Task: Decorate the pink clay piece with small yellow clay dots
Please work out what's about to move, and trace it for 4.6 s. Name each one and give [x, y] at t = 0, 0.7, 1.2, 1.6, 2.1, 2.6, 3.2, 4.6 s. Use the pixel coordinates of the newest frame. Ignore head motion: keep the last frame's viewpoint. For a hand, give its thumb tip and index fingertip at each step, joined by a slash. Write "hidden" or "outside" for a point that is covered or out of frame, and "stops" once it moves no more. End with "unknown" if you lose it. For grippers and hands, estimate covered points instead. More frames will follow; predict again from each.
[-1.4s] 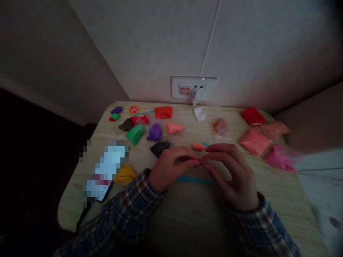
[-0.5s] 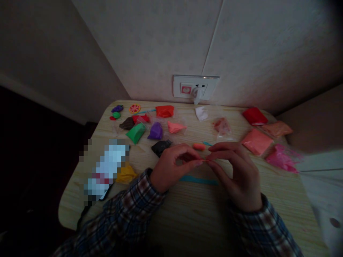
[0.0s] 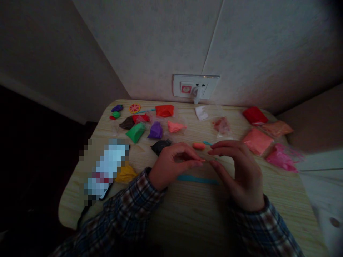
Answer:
left hand: [205, 165]/[200, 164] [203, 157]/[198, 159] [203, 157]/[202, 161] [206, 168]/[205, 168] [207, 170]/[205, 169] [208, 169]/[199, 166] [204, 166]/[206, 168] [203, 160]/[199, 163]
right hand: [210, 160]/[209, 156] [215, 158]/[212, 154] [214, 159]/[210, 155] [207, 164]/[205, 163] [206, 164]/[204, 163] [212, 161]/[207, 159] stops

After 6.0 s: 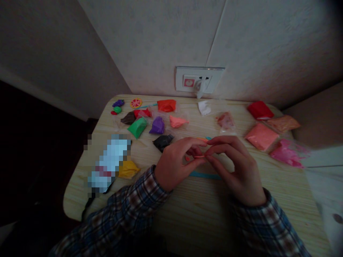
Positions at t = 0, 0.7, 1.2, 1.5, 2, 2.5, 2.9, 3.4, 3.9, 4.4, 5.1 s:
small salmon-pink clay piece: [200, 156] [204, 155] [201, 156] [201, 152] [202, 153] [192, 154] [195, 152] [205, 154] [205, 156] [204, 156] [205, 159]
left hand: [208, 161]/[208, 147] [204, 156]/[199, 156] [203, 157]/[200, 156] [189, 163]/[194, 153] [187, 160]/[189, 159] [191, 156]/[194, 156] [199, 155]/[197, 152] [210, 160]/[203, 154] [209, 161]/[204, 153] [208, 162]/[203, 153] [211, 166]/[203, 159]
right hand: [207, 156]/[206, 157] [214, 153]/[210, 150] [206, 156]/[204, 156] [208, 153]/[207, 153] [208, 153]/[207, 155] [208, 155]/[206, 156] [212, 154]/[211, 155] [209, 156]/[208, 159] [207, 157]/[207, 160] [206, 158]/[207, 162] [209, 156]/[208, 161]

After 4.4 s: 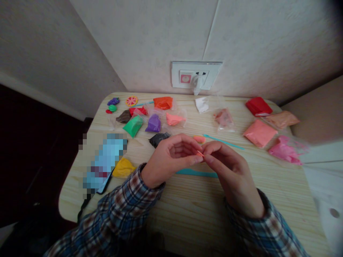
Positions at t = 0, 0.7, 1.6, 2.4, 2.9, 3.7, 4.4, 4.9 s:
small salmon-pink clay piece: [201, 154] [202, 157] [200, 158] [203, 158] [204, 156] [205, 156] [206, 161] [204, 164]
left hand: [205, 161]/[199, 151] [208, 164]/[200, 158] [205, 161]/[203, 157] [206, 161]/[204, 155] [206, 158]/[202, 152] [206, 159]/[203, 152] [206, 167]/[206, 151] [203, 173]/[206, 150]
right hand: [203, 156]/[204, 160] [206, 154]/[205, 159] [200, 158]/[201, 160] [205, 154]/[203, 158] [205, 154]/[204, 159] [204, 160]/[205, 158] [206, 161]/[205, 161] [204, 165]/[201, 164]

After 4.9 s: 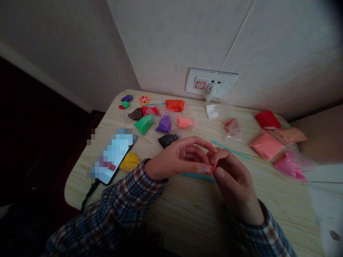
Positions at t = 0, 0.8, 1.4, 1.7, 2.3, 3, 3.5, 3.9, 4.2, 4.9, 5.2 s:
small salmon-pink clay piece: [214, 168] [215, 166] [213, 169] [213, 168] [217, 168] [215, 165] [212, 161] [212, 162] [211, 163] [210, 158] [209, 157]
left hand: [213, 176]/[217, 155] [215, 176]/[216, 148] [214, 175]/[216, 149] [214, 175]/[214, 148] [214, 177]/[217, 148] [218, 172]/[214, 162] [213, 164]/[209, 160] [212, 165]/[207, 162] [212, 165]/[212, 162] [212, 161]/[209, 157] [212, 159]/[208, 156]
right hand: [214, 169]/[211, 167] [212, 167]/[212, 163] [212, 170]/[214, 156] [213, 172]/[214, 161] [213, 171]/[212, 165] [210, 167]/[212, 168] [213, 166]/[211, 165] [214, 163]/[215, 165] stops

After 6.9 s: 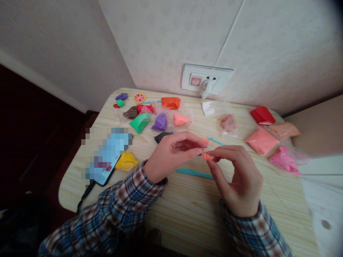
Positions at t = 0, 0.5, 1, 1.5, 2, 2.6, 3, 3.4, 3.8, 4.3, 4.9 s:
left hand: [207, 151]/[208, 149] [206, 155]/[207, 155] [207, 155]/[207, 154] [204, 155]/[206, 155] [205, 157]/[208, 155] [202, 156]/[208, 156] [203, 158]/[209, 157] [209, 162]/[207, 161] [207, 158]/[205, 158] [207, 159]/[205, 160] [210, 161]/[208, 161]

